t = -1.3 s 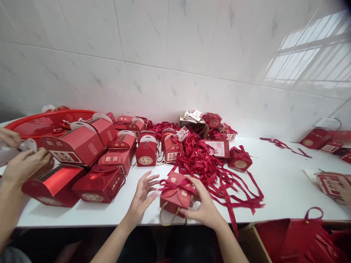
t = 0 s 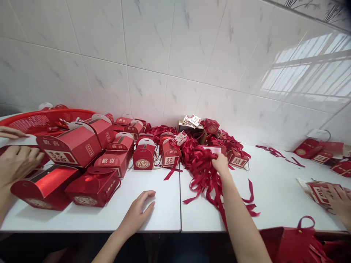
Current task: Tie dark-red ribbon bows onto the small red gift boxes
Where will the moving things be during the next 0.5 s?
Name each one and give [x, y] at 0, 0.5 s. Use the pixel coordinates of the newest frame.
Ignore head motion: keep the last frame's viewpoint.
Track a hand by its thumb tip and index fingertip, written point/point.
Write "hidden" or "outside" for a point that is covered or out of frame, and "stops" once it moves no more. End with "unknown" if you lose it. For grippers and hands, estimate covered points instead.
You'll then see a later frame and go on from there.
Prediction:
bunch of dark-red ribbons: [207, 172] [219, 146]
right hand: [212, 151]/[214, 150] [230, 118]/[231, 121]

